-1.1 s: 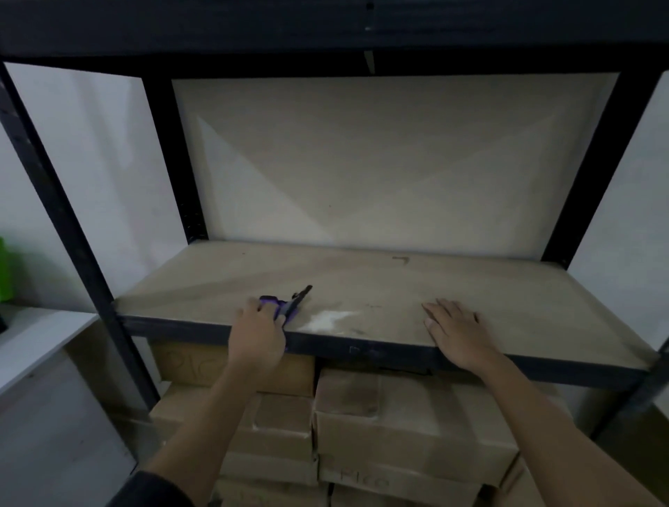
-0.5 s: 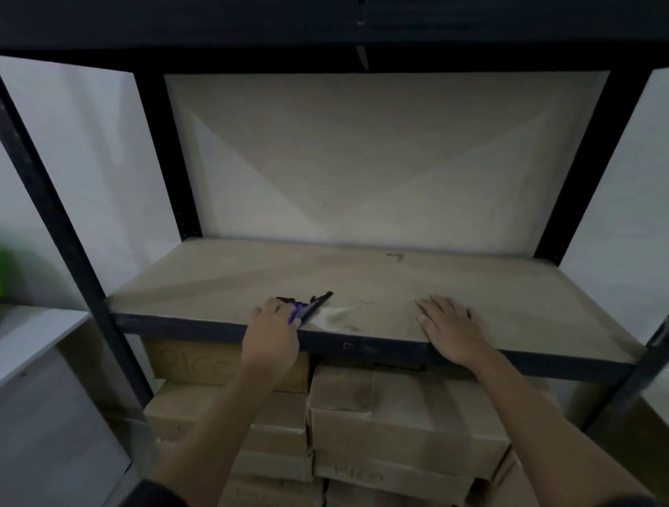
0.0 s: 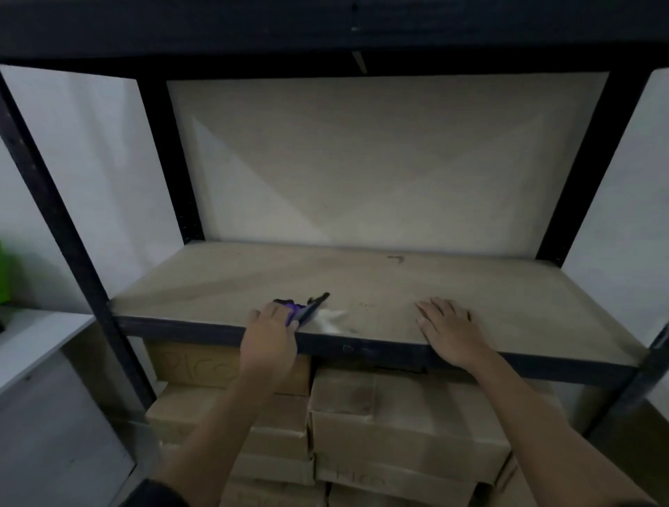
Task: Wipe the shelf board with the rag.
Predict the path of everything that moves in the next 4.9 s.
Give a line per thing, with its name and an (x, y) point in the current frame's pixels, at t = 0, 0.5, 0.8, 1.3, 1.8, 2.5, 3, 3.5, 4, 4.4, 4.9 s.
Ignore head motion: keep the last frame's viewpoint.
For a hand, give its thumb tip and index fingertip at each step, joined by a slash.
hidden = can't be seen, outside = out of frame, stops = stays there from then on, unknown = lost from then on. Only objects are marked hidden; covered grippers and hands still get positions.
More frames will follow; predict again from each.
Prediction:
purple rag with black trim: (296, 312) (300, 283) (331, 305) (294, 288) (336, 312) (336, 272) (384, 330) (385, 321) (399, 318) (389, 310) (378, 306)
left hand: (296, 315)/(293, 306) (295, 277)/(292, 275) (325, 301)/(325, 296) (288, 282)/(290, 283) (329, 306)/(332, 303) (336, 270)/(339, 274) (382, 334)/(386, 329) (387, 323)/(380, 316) (400, 318)/(393, 312) (392, 312)/(381, 310) (383, 311)/(371, 316)
right hand: (421, 315)/(418, 301) (423, 312)/(421, 299) (423, 311)/(420, 297) (423, 310)/(419, 297) (425, 316)/(424, 301) (447, 319)/(445, 303) (454, 319)/(450, 305) (477, 321)/(471, 305) (487, 321)/(480, 303) stops

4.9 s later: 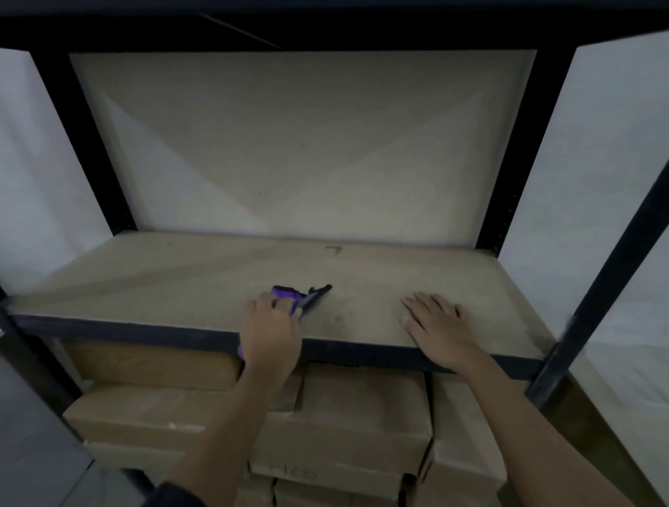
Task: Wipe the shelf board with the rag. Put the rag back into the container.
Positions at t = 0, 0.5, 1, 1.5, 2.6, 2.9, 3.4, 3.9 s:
purple rag with black trim: (293, 301) (280, 302) (330, 355) (449, 459) outside (648, 369) (631, 361) (638, 371)
left hand: (294, 307)/(286, 312) (282, 309)/(273, 307) (333, 366)/(331, 344) (440, 489)/(443, 461) outside (658, 356)/(616, 353) (632, 353)/(605, 350) (637, 369)/(609, 350)
right hand: (404, 314)/(403, 297) (405, 316)/(403, 298) (414, 328)/(409, 320) (462, 426)/(452, 427) outside outside outside outside

